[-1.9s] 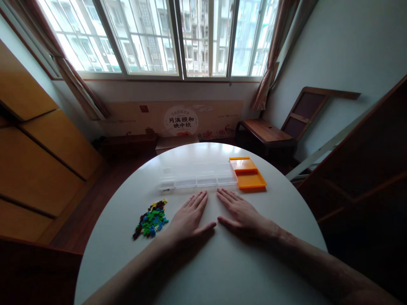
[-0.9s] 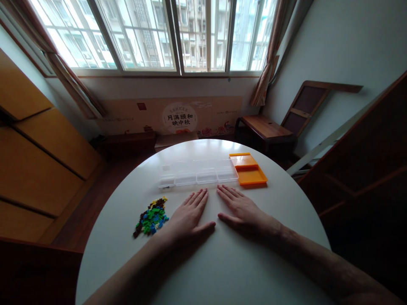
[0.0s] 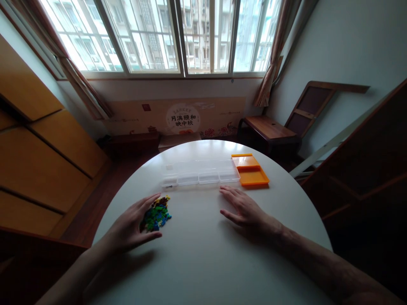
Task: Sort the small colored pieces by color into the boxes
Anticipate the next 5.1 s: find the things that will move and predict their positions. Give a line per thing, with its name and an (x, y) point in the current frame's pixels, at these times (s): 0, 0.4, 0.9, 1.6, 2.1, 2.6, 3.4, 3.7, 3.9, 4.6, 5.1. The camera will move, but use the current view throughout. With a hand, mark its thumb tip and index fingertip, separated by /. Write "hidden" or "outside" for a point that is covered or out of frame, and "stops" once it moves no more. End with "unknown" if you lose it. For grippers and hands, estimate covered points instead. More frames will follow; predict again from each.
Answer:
pile of small colored pieces: (156, 215) (166, 213) (204, 210) (206, 204) (204, 205) (207, 204) (211, 201) stops
left hand: (161, 231)/(162, 195) (175, 223)/(175, 193) (213, 217)/(215, 193) (200, 214)/(204, 186) (191, 223)/(199, 199) (201, 207)/(202, 201) (188, 185)/(184, 179) (188, 185)/(185, 183) (189, 186)/(184, 184) (202, 207)/(204, 200) (202, 202)/(204, 201)
right hand: (222, 212)/(218, 191) (222, 213)/(217, 192) (224, 208)/(218, 194) (219, 206)/(216, 190) (211, 220)/(207, 194) (214, 206)/(212, 197) (228, 183)/(230, 173) (228, 183)/(230, 178) (227, 183)/(230, 179) (214, 211)/(209, 198) (217, 198)/(213, 199)

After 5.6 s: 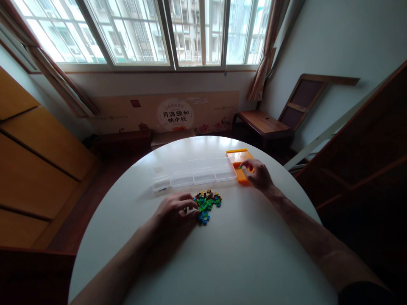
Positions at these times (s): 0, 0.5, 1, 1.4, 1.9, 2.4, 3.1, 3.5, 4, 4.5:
small green piece: hidden hidden hidden (210, 198) (243, 168) (241, 171) stops
small green piece: hidden hidden hidden hidden hidden hidden hidden (209, 198) (242, 168) (237, 171)
left hand: (198, 211)/(197, 212) (197, 208)/(197, 211) (202, 204)/(201, 205) (203, 205)/(204, 206) (192, 211)/(193, 209) (194, 207)/(195, 211) (208, 203)/(207, 205) (207, 202)/(208, 203) (196, 207)/(198, 207) (207, 209)/(202, 209)
right hand: (243, 166)/(242, 168) (243, 168)/(242, 169) (208, 211)/(209, 205) (212, 202)/(212, 203) (244, 168)/(247, 172) (243, 169)/(243, 173) (209, 209)/(212, 203) (213, 200)/(211, 199) (242, 169)/(243, 170) (236, 171)/(237, 175)

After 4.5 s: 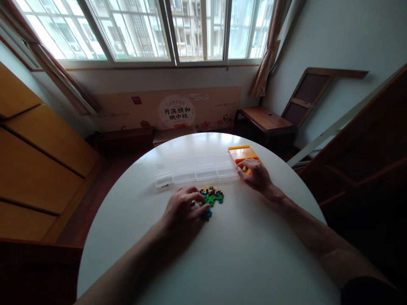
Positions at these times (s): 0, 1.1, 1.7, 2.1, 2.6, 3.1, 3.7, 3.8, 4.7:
small green piece: hidden (212, 196) (241, 162) (240, 166) stops
small green piece: hidden hidden hidden hidden hidden (214, 194) (245, 165) stops
left hand: (208, 205)/(204, 205) (209, 200)/(209, 202) (205, 201)/(209, 196) (206, 200)/(207, 200) (208, 195)/(207, 194) (210, 197)/(209, 196) (200, 200)/(203, 197) stops
right hand: (238, 168)/(239, 171) (216, 201)/(214, 199) (244, 164)/(246, 166) (241, 165)/(242, 167) (214, 200)/(214, 195) (215, 196)/(214, 196) (245, 166)/(248, 168) (245, 166)/(249, 168) (223, 198)/(221, 197)

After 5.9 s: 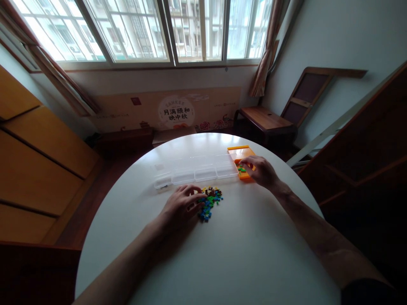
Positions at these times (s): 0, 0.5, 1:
right hand: (243, 164)/(240, 166) (239, 167)/(241, 171) (221, 192)/(220, 193)

